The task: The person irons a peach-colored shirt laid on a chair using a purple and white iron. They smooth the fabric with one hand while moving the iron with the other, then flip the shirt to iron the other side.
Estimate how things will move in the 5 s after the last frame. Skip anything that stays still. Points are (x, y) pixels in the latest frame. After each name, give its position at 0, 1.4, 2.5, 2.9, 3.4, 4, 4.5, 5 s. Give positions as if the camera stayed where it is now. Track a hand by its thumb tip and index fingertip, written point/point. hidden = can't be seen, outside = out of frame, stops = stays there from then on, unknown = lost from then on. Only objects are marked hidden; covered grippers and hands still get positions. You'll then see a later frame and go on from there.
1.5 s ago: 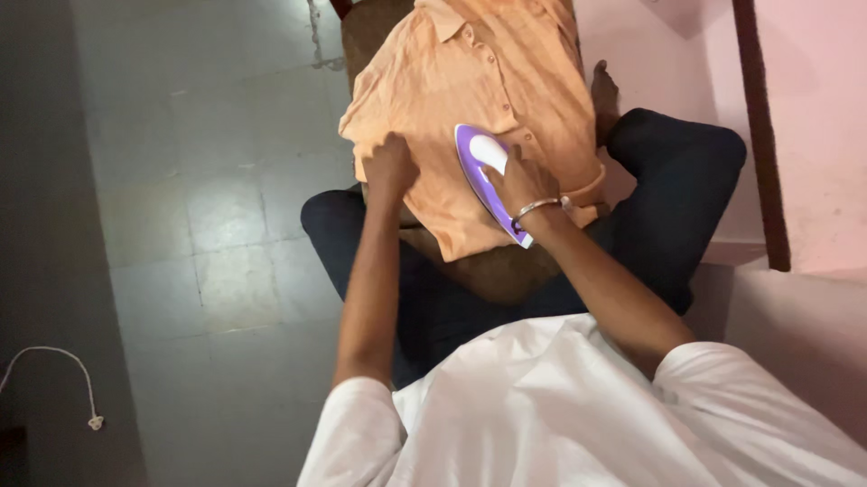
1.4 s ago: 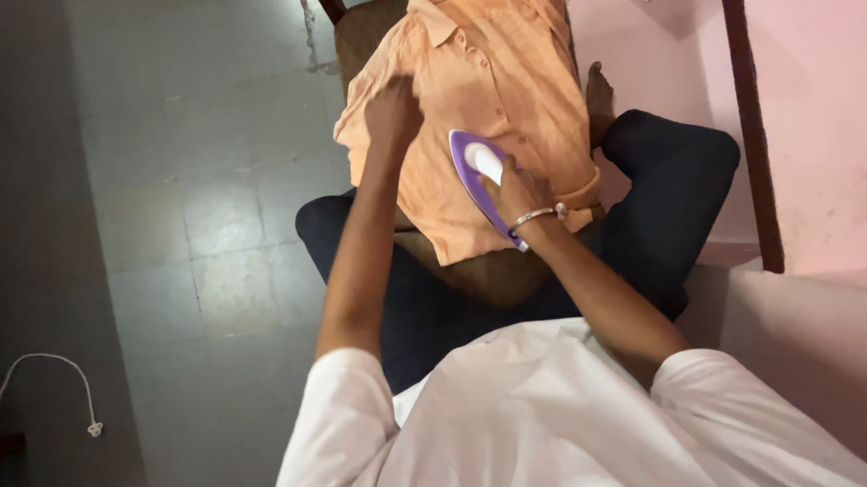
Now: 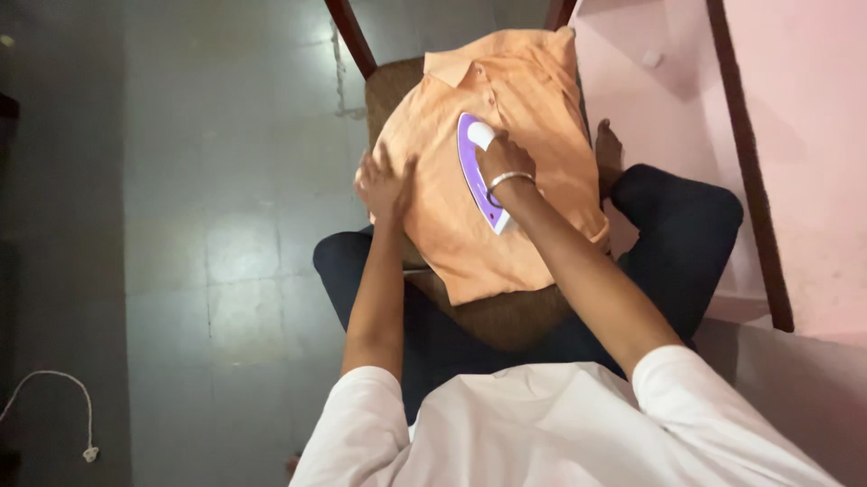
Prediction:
purple and white iron: (482, 170) (525, 239) (480, 167) (469, 155) (502, 212) (521, 250) (497, 219) (471, 172)
left hand: (414, 161)/(382, 145) (462, 271)/(408, 207) (478, 260)/(427, 190) (476, 258)/(426, 189) (441, 215)/(426, 184) (431, 201)/(414, 178) stops
right hand: (475, 150)/(502, 145) (517, 224)/(537, 207) (465, 144)/(485, 130) (459, 132)/(482, 103) (492, 194)/(512, 179) (514, 240)/(533, 220) (487, 204)/(508, 188) (459, 152)/(479, 137)

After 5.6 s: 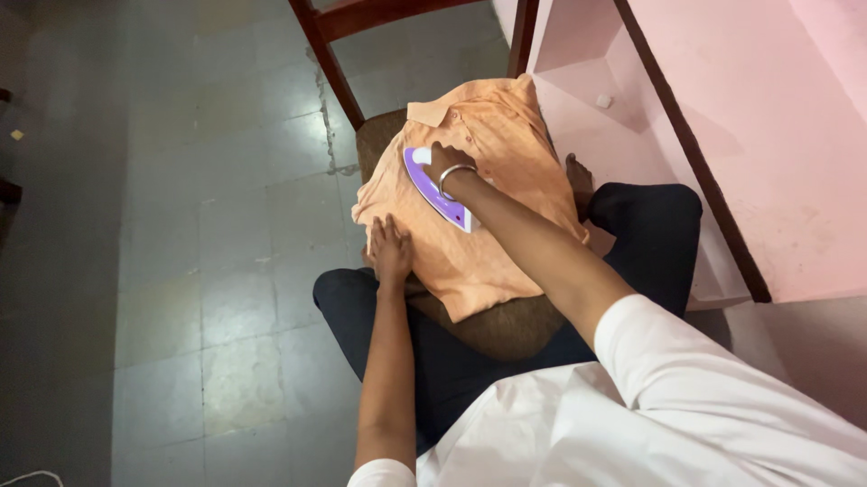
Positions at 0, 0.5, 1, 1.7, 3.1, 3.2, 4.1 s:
purple and white iron: (435, 188) (475, 228) (490, 247) (445, 233) (438, 238) (442, 245) (474, 253)
left hand: (407, 233)/(388, 215) (401, 234)/(385, 217) (400, 234)/(384, 217) (396, 231)/(377, 215) (392, 236)/(381, 218) (388, 234)/(380, 218) (383, 234)/(381, 218)
right hand: (421, 167)/(437, 155) (461, 214)/(477, 199) (489, 251)/(498, 229) (432, 220)/(450, 205) (423, 224)/(440, 209) (429, 235)/(445, 217) (469, 259)/(477, 236)

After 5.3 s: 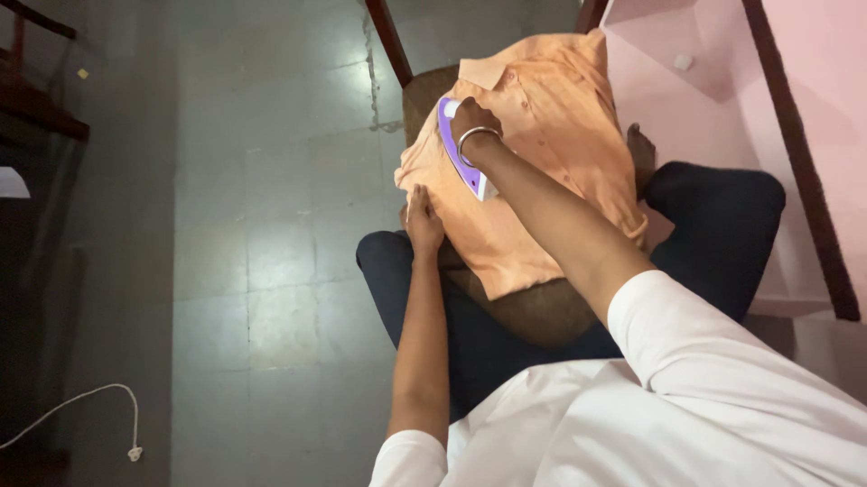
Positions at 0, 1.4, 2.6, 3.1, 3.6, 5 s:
purple and white iron: (462, 147) (517, 235) (480, 188) (467, 149) (471, 140) (536, 229)
right hand: (459, 115)/(470, 113) (510, 249)/(516, 224) (469, 165)/(483, 161) (460, 123)/(474, 116) (461, 118)/(475, 110) (525, 221)/(547, 201)

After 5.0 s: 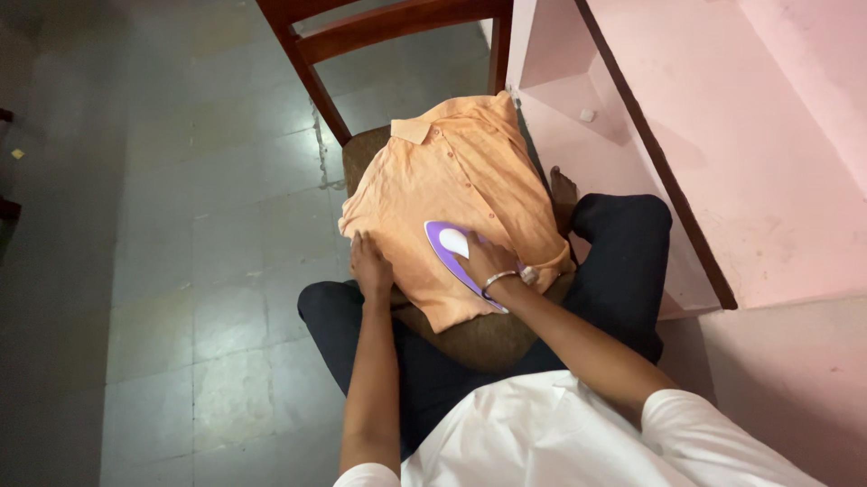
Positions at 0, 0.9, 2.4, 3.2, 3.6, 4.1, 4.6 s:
purple and white iron: (463, 262) (427, 213) (459, 259) (455, 251) (442, 229) (431, 204) (436, 210)
left hand: (378, 247)/(366, 230) (401, 253)/(365, 237) stops
right hand: (452, 256)/(471, 238) (412, 197)/(431, 186) (448, 245)/(467, 229) (445, 240)/(466, 225) (430, 212)/(450, 201) (416, 183)/(434, 176) (423, 192)/(442, 182)

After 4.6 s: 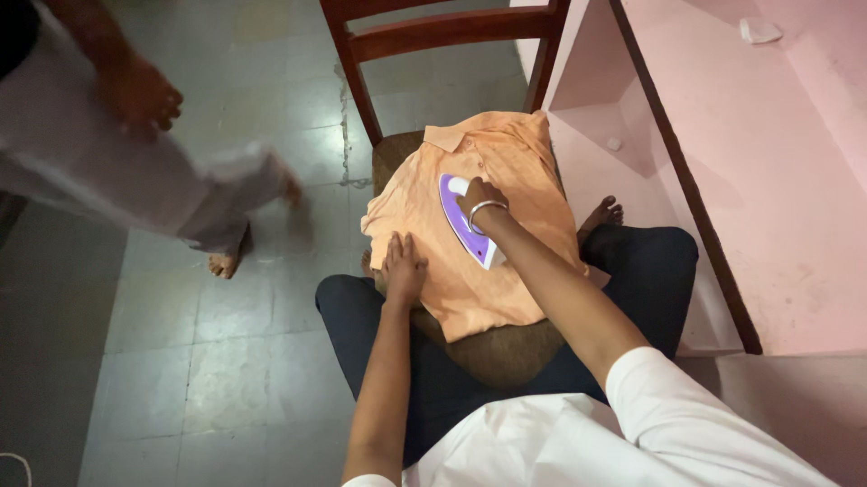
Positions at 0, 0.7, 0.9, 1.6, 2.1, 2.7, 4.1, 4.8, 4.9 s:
purple and white iron: (466, 219) (495, 275) (496, 278) (488, 262) (478, 240) (494, 272) (486, 259) (465, 219) (467, 223)
left hand: (425, 262)/(407, 234) (424, 262)/(406, 234) (424, 262)/(406, 235) (424, 262)/(405, 233) (424, 261)/(391, 238) stops
right hand: (455, 199)/(475, 192) (486, 263)/(508, 252) (489, 269)/(511, 258) (480, 249)/(500, 240) (469, 222)/(491, 211) (484, 256)/(507, 245) (477, 243)/(502, 235) (455, 199)/(474, 192) (456, 202)/(476, 194)

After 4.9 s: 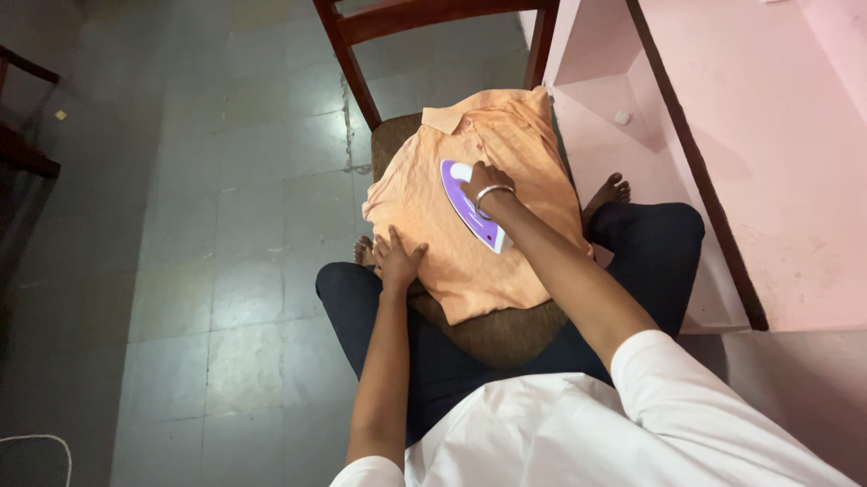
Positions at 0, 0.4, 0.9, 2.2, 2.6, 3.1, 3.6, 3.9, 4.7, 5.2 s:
purple and white iron: (470, 204) (492, 236) (505, 260) (468, 202) (460, 187) (480, 220) (501, 259) (505, 263) (480, 218) (470, 199)
left hand: (428, 244)/(389, 224) (429, 246)/(390, 225) (428, 246)/(390, 226) (430, 246)/(392, 226) (430, 246)/(392, 226) (430, 246)/(392, 225) (430, 251)/(409, 217) stops
right hand: (458, 184)/(479, 175) (483, 222)/(505, 208) (498, 249)/(521, 237) (457, 182)/(476, 175) (450, 166)/(467, 159) (468, 201)/(490, 190) (491, 245)/(513, 235) (494, 249)/(517, 238) (469, 199)/(489, 189) (459, 177)/(479, 169)

